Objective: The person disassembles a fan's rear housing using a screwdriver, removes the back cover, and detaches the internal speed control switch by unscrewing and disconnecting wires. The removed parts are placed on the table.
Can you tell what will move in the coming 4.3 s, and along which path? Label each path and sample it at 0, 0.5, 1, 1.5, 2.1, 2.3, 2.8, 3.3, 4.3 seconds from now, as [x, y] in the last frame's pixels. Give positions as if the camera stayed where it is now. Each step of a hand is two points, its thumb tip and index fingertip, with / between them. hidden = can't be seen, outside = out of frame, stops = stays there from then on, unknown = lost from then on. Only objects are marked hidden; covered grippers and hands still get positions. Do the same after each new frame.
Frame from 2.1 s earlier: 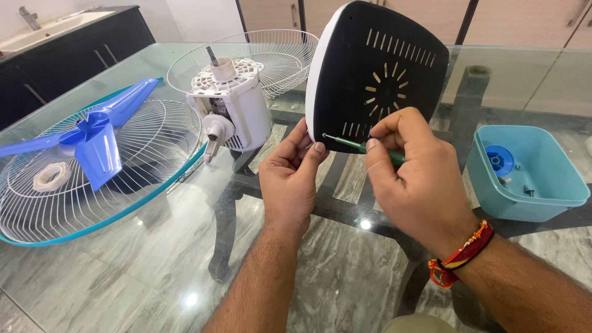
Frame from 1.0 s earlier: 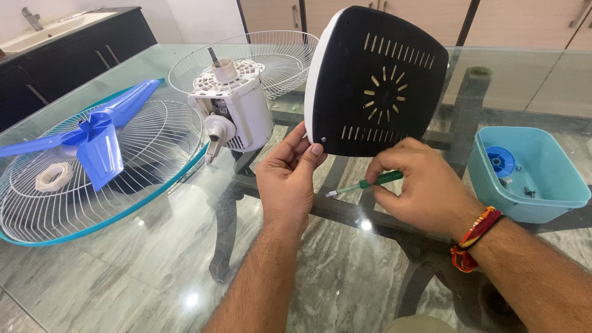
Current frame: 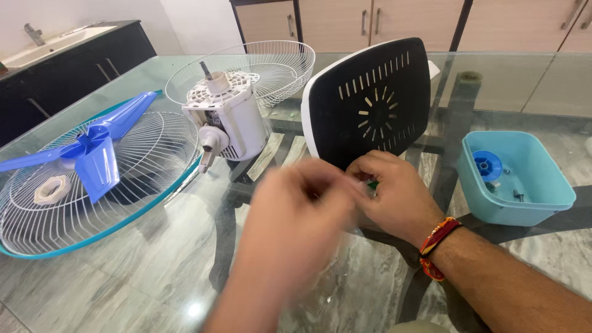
black vented cover: [372, 106] [372, 110] [376, 111] [378, 108] [391, 90] stops
white fan base housing: [308, 111] [310, 120] [312, 119] [319, 113] [332, 90] [333, 93] stops
left hand: [339, 180]/[338, 183] [351, 228]/[350, 217] [327, 226]/[327, 210] [343, 160]/[339, 148] [338, 161]/[333, 129] [339, 161]/[333, 127] [342, 168]/[331, 130] stops
right hand: [343, 186]/[350, 181] [344, 185]/[351, 185] [344, 189]/[352, 188] [348, 185]/[355, 188] [353, 167]/[356, 150] [350, 163]/[355, 156] stops

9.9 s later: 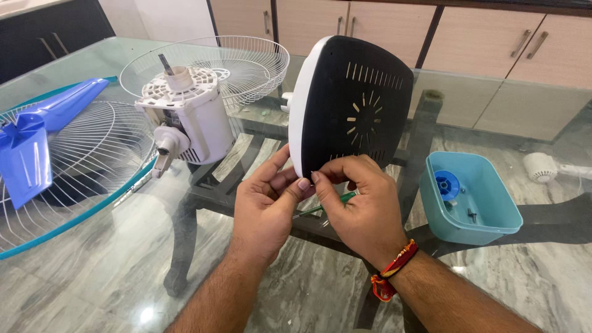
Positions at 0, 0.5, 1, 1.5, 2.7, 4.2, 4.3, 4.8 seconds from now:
black vented cover: [358, 106] [357, 106] [358, 106] [352, 105] [340, 119] [303, 131] stops
white fan base housing: [297, 106] [297, 106] [297, 106] [289, 102] [275, 108] [286, 66] [288, 66] [227, 122]
left hand: [304, 181]/[297, 143] [304, 181]/[297, 142] [304, 179]/[298, 141] [295, 173]/[284, 138] [285, 164]/[282, 143] [252, 162]/[217, 131] [250, 164]/[224, 133] [255, 158]/[223, 134]
right hand: [315, 179]/[320, 179] [315, 182]/[318, 177] [319, 183]/[321, 177] [339, 152]/[330, 147] [361, 156]/[358, 153] [350, 163]/[373, 139] [350, 163]/[373, 139] [346, 167]/[366, 135]

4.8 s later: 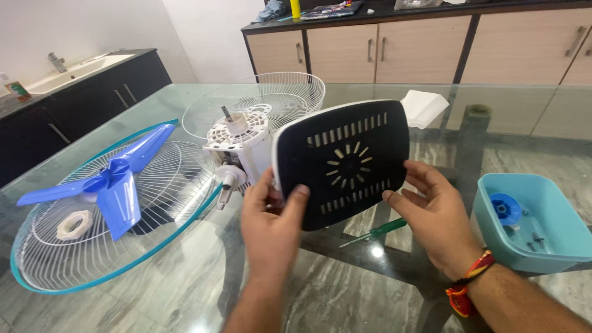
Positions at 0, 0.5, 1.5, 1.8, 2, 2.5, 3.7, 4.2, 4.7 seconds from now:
green screwdriver: [376, 232] [376, 232] [393, 190] [393, 192] [391, 193] [380, 195] [394, 219] stops
black vented cover: [345, 165] [368, 159] [364, 159] [366, 158] [365, 160] [359, 162] [346, 165] [350, 168] [345, 168]
white fan base housing: [277, 159] [318, 166] [311, 168] [314, 168] [313, 169] [309, 171] [287, 165] [275, 158] [267, 159]
left hand: [303, 191]/[274, 170] [347, 205]/[300, 151] [331, 195]/[301, 148] [333, 194]/[303, 147] [326, 190]/[305, 146] [312, 185]/[306, 147] [304, 183]/[284, 145] [293, 183]/[261, 145] [283, 182]/[252, 144]
right hand: [389, 195]/[407, 162] [368, 213]/[379, 175] [384, 192]/[383, 188] [384, 197]/[382, 187] [377, 197]/[370, 185] [375, 195]/[366, 201] [391, 230]/[386, 221] [402, 193]/[424, 153] [389, 234]/[402, 218]

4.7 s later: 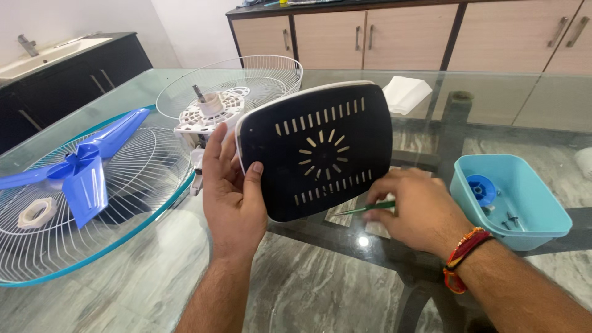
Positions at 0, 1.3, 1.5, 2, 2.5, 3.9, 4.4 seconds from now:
green screwdriver: [372, 207] [417, 142] stops
black vented cover: [318, 153] [307, 158] [306, 158] [316, 162] [330, 155] [317, 162] [348, 182]
white fan base housing: [240, 143] [226, 143] [227, 145] [295, 101] [244, 144] [310, 145] [310, 145]
left hand: [255, 167]/[221, 127] [244, 166]/[223, 128] [248, 165]/[223, 126] [287, 181]/[224, 124] [295, 176]/[236, 124] [250, 162]/[240, 154] [262, 185]/[268, 202]
right hand: [364, 220]/[377, 204] [398, 186]/[395, 150] [367, 183]/[383, 138] [375, 173]/[375, 157] [395, 159]/[387, 147] [383, 172]/[377, 161] [427, 144]/[411, 169]

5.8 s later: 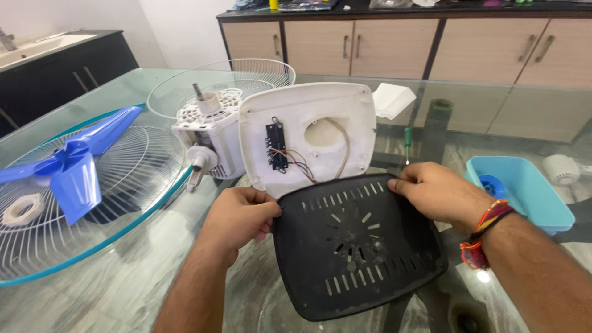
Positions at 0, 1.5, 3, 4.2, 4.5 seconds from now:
black vented cover: [358, 243] [475, 134] [504, 136] stops
teal plastic container: [520, 190] [489, 199] [437, 198] [502, 185] [502, 185]
left hand: [277, 209]/[277, 211] [452, 194]/[433, 185] [384, 181]/[383, 178] [264, 183]/[248, 170] [263, 183]/[255, 175]
right hand: [391, 186]/[400, 197] [546, 149]/[532, 149] [406, 190]/[421, 149] [375, 191]/[391, 167] [374, 183]/[392, 160]

